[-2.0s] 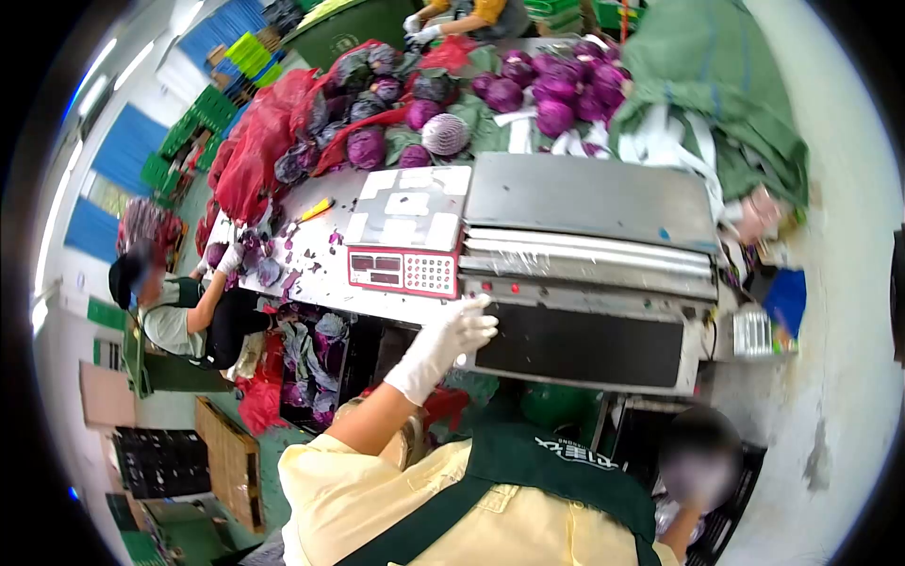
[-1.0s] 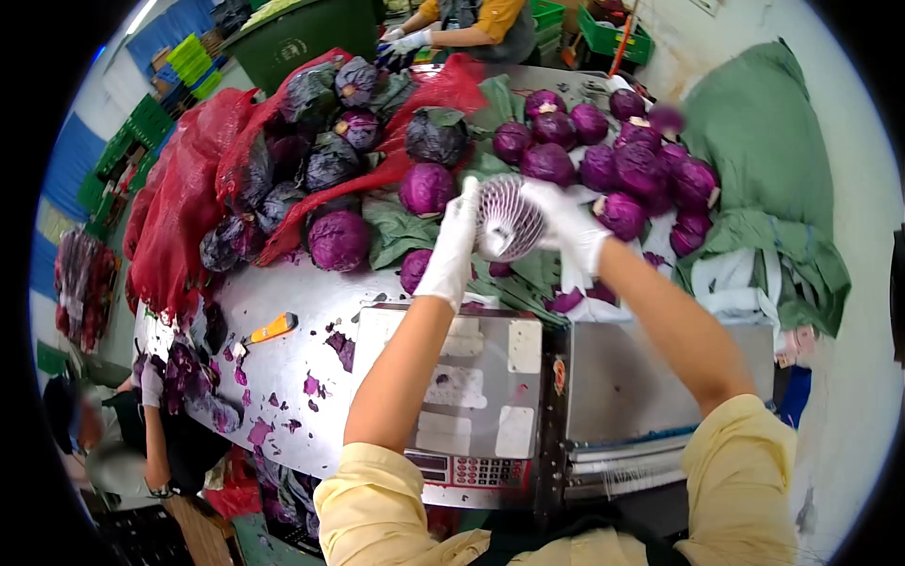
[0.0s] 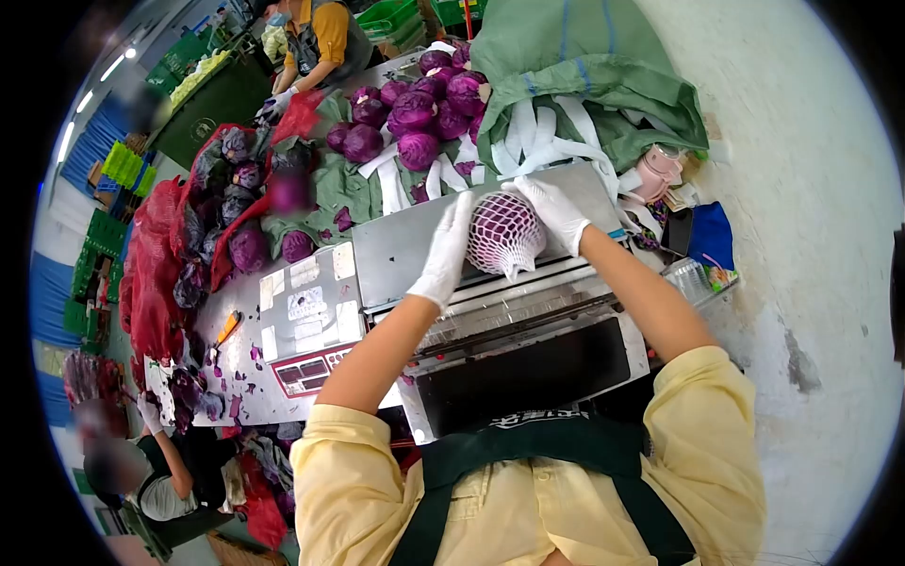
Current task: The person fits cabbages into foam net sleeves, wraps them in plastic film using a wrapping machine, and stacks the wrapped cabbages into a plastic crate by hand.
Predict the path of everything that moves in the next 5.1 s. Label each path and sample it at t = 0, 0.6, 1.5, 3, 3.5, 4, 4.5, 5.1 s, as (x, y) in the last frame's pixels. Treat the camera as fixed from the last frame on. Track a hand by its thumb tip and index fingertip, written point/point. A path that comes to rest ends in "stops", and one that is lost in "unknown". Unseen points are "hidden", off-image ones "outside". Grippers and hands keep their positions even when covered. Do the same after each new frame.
red cabbage in foam net: (505, 233) (494, 228) (534, 353) (567, 448) (531, 506) (676, 503) outside outside
black plastic crate: (697, 422) (697, 422) (697, 422) (697, 422) (697, 422) (697, 422) (697, 484) (653, 504)
clear plastic film: (495, 314) (515, 297) (487, 333) (564, 445) (540, 512) (682, 508) outside outside
left hand: (457, 210)/(453, 200) (443, 314)/(457, 302) (510, 308)/(534, 338) (557, 431)/(565, 423) (567, 499)/(586, 488) (685, 468)/(679, 464) (690, 397)/(690, 379) (703, 425)/(692, 428)
right hand: (528, 181)/(518, 183) (590, 267)/(588, 261) (576, 366)/(542, 347) (555, 445)/(525, 446) (557, 464)/(546, 459) (698, 508)/(692, 497) (704, 541)/(710, 540) outside

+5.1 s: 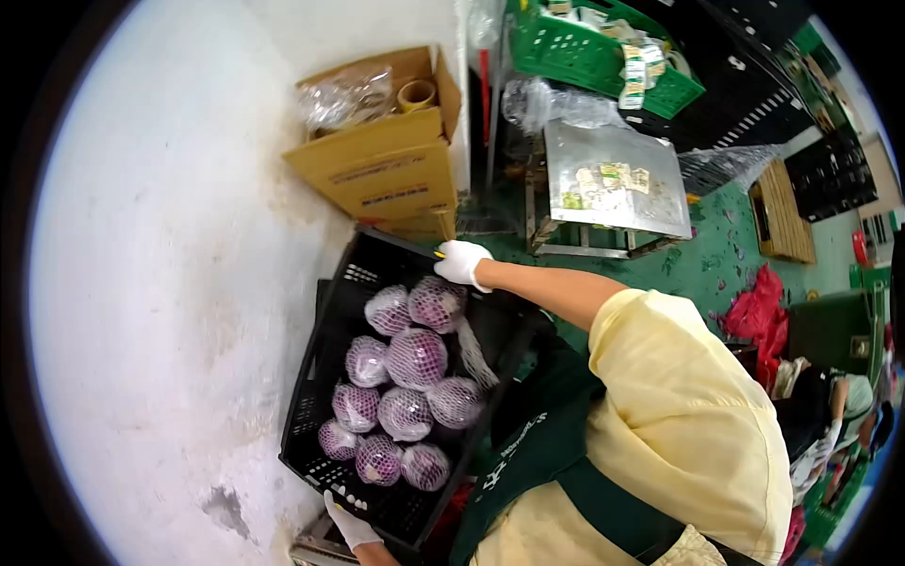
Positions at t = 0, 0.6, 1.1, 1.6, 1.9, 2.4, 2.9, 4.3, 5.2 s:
black plastic crate: (407, 382) (645, 214) (648, 177) (637, 199) (629, 164) (629, 164) (629, 164) hidden hidden
black folding crate: (324, 304) (324, 304) (324, 304) (324, 304) (379, 377) (343, 422) (328, 444) (357, 418) (395, 518)
left hand: (333, 489)/(349, 489) (575, 209)/(582, 224) (604, 107)/(596, 120) (553, 170)/(546, 171) (427, 363)/(416, 373) (350, 415)/(333, 415) (300, 435)/(301, 440) (416, 524)/(395, 524) outside
right hand: (451, 263)/(454, 258) (729, 168)/(726, 172) (732, 176)/(731, 181) (729, 176)/(735, 172) (687, 128)/(681, 112) (407, 373)/(391, 379) (389, 441)/(387, 432) (367, 334)/(339, 341) outside

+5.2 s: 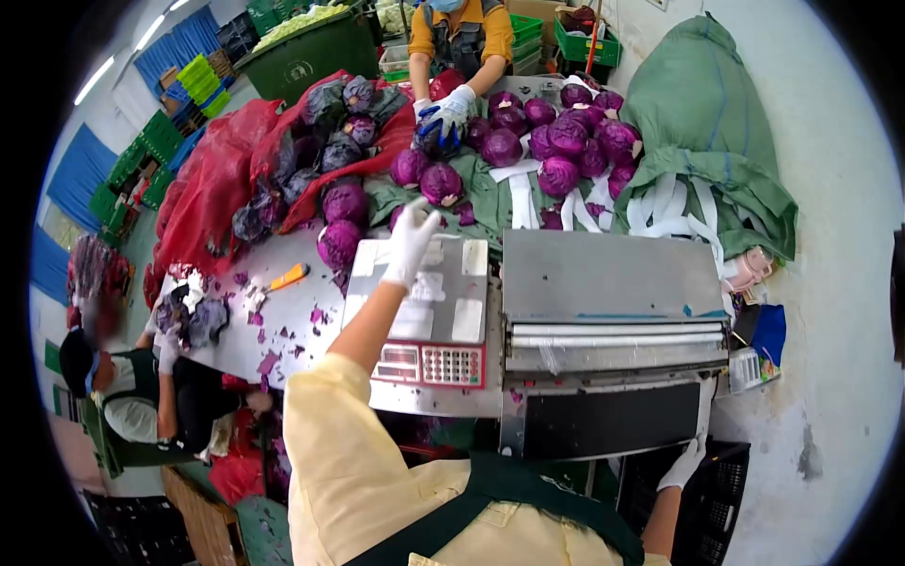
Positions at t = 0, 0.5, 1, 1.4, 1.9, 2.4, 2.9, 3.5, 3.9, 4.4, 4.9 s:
green woven sack: (700, 127) (700, 127) (719, 149) (726, 130) (722, 141) (705, 155) (712, 136) (695, 124) stops
bunch of white foam net sleeves: hidden hidden hidden (721, 169) (721, 169) (686, 186) (654, 201) (566, 197) stops
white foam net sleeve: hidden hidden hidden hidden hidden hidden hidden hidden hidden (696, 192) (399, 281)
left hand: (437, 216)/(427, 203) (468, 181)/(447, 155) (465, 197)/(461, 164) (697, 140)/(664, 81) (694, 115)/(691, 113) (697, 189)/(712, 173) (697, 111)/(675, 92) (558, 175)/(555, 169) (373, 372)/(377, 363) (341, 465)/(345, 452) (339, 304)/(350, 276)
right hand: (695, 441)/(702, 432) (754, 367)/(759, 358) (723, 120)/(722, 115) (708, 98)/(702, 86) (721, 146)/(721, 143) (726, 157)/(726, 157) (628, 196)/(622, 198) (554, 168)/(552, 163) (636, 212)/(625, 204) (668, 151)/(661, 139) (397, 273)/(398, 268)

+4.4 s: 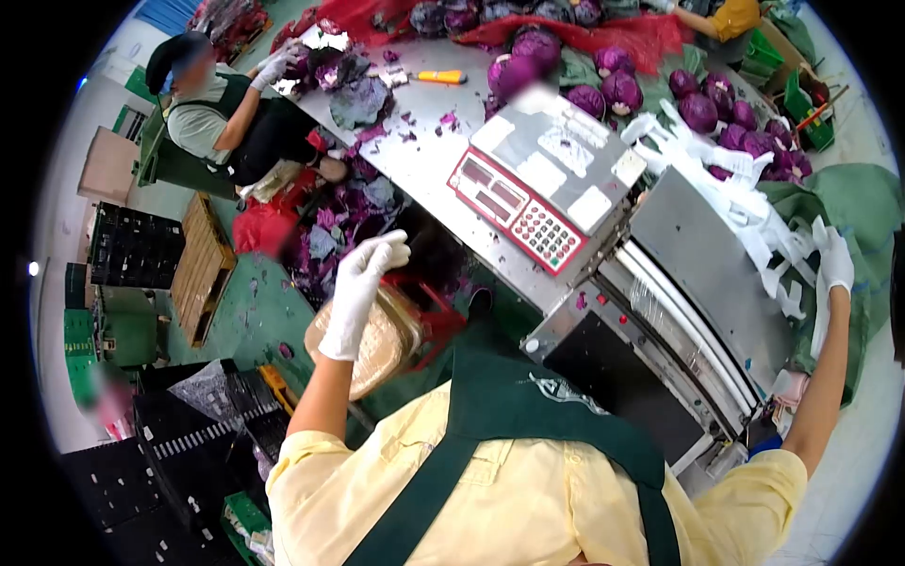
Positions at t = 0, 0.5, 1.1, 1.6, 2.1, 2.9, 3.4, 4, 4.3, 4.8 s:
red cabbage: (512, 76) (512, 76) (512, 76) (512, 76) (512, 90) (440, 106) (473, 126) (625, 99) (674, 137) (675, 141)
white foam net sleeve: (822, 290) (594, 139) (502, 141) (521, 88) (523, 91) (433, 140) (471, 133) (626, 104) (674, 138) (675, 141)
white foam net sleeve: hidden hidden hidden hidden hidden hidden hidden (681, 159) (743, 119) (542, 102)
left hand: (389, 243)/(401, 235) (516, 94)/(531, 88) (473, 67)/(480, 67) (475, 64)/(480, 67) (487, 74)/(495, 90) (425, 64)/(455, 77) (434, 56)/(468, 56) (616, 60)/(641, 83) (669, 95)/(675, 118) (548, 53)/(552, 56)
right hand: (827, 238)/(829, 225) (590, 108)/(589, 108) (490, 68)/(480, 82) (516, 67)/(512, 74) (541, 63)/(542, 75) (444, 80)/(435, 103) (518, 100)/(489, 97) (692, 155)/(702, 164) (746, 112)/(752, 123) (569, 64)/(558, 73)

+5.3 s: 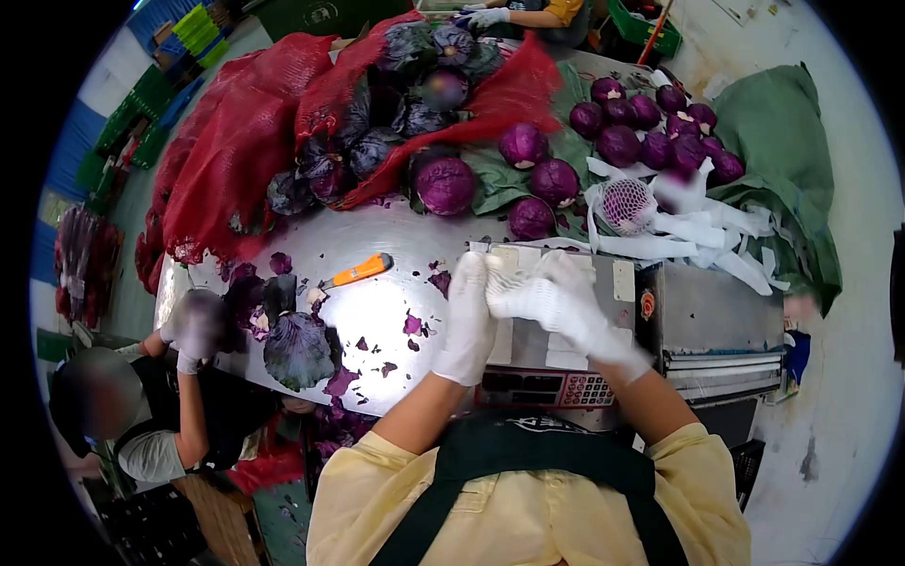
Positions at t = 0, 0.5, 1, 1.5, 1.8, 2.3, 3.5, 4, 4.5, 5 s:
red cabbage: (445, 185) (445, 185) (433, 206) (492, 392) (510, 403) (572, 359) (704, 230) stops
white foam net sleeve: (530, 297) (456, 191) (461, 233) (498, 421) (519, 393) (558, 360) (704, 230) stops
white foam net sleeve: hidden hidden hidden hidden hidden hidden (657, 284) (540, 294) (501, 178) (565, 191)
left hand: (482, 261)/(496, 264) (416, 206)/(436, 216) (382, 228)/(415, 213) (419, 326)/(476, 343) (445, 326)/(503, 336) (484, 302)/(527, 293) (607, 224)/(606, 217) (537, 210)/(537, 213) (549, 167)/(542, 168) (555, 208)/(562, 209)
right hand: (530, 275)/(536, 280) (459, 138)/(472, 156) (468, 199)/(471, 198) (531, 425)/(506, 431) (559, 344)/(528, 344) (622, 306)/(590, 311) (653, 293)/(645, 297) (563, 219)/(551, 223) (579, 170)/(565, 183) (604, 162)/(602, 166)

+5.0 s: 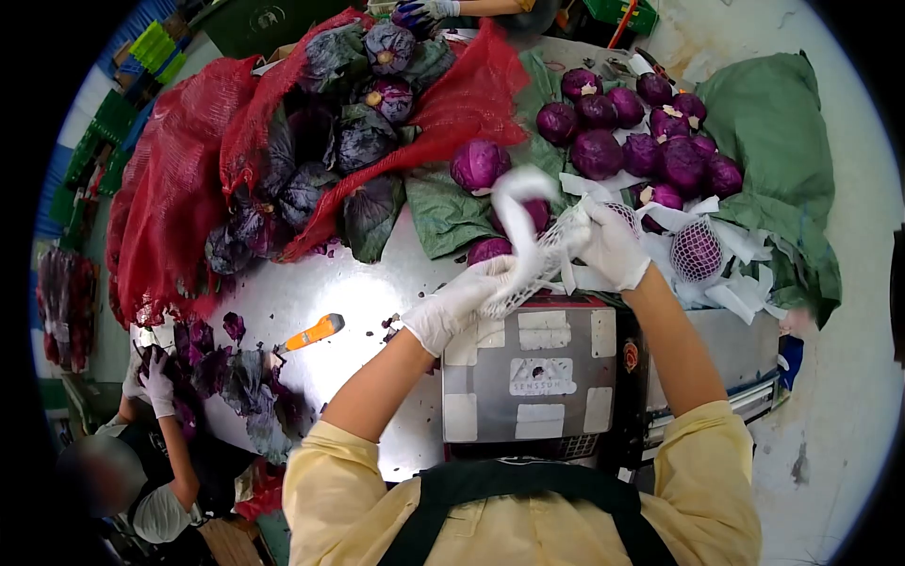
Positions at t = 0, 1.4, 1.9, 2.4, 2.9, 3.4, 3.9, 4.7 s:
red cabbage: (526, 214) (495, 501) (493, 467) (486, 488) (536, 370) (546, 214) (543, 234) (543, 234)
white foam net sleeve: (530, 248) (489, 520) (491, 461) (490, 487) (537, 378) (548, 217) (537, 230) (537, 230)
white foam net sleeve: hidden hidden hidden hidden hidden (596, 282) (617, 379) (583, 329)
left hand: (518, 270)/(528, 264) (416, 446)/(477, 481) (449, 433)/(486, 431) (437, 456)/(476, 446) (492, 352)/(532, 338) (540, 182)/(540, 183) (556, 293)/(556, 281) (490, 249)/(494, 253)
right hand: (581, 206)/(578, 212) (466, 469)/(428, 465) (551, 396)/(521, 410) (517, 442)/(496, 441) (588, 331)/(550, 335) (606, 282)/(616, 278) (576, 326)/(582, 327) (528, 209)/(532, 209)

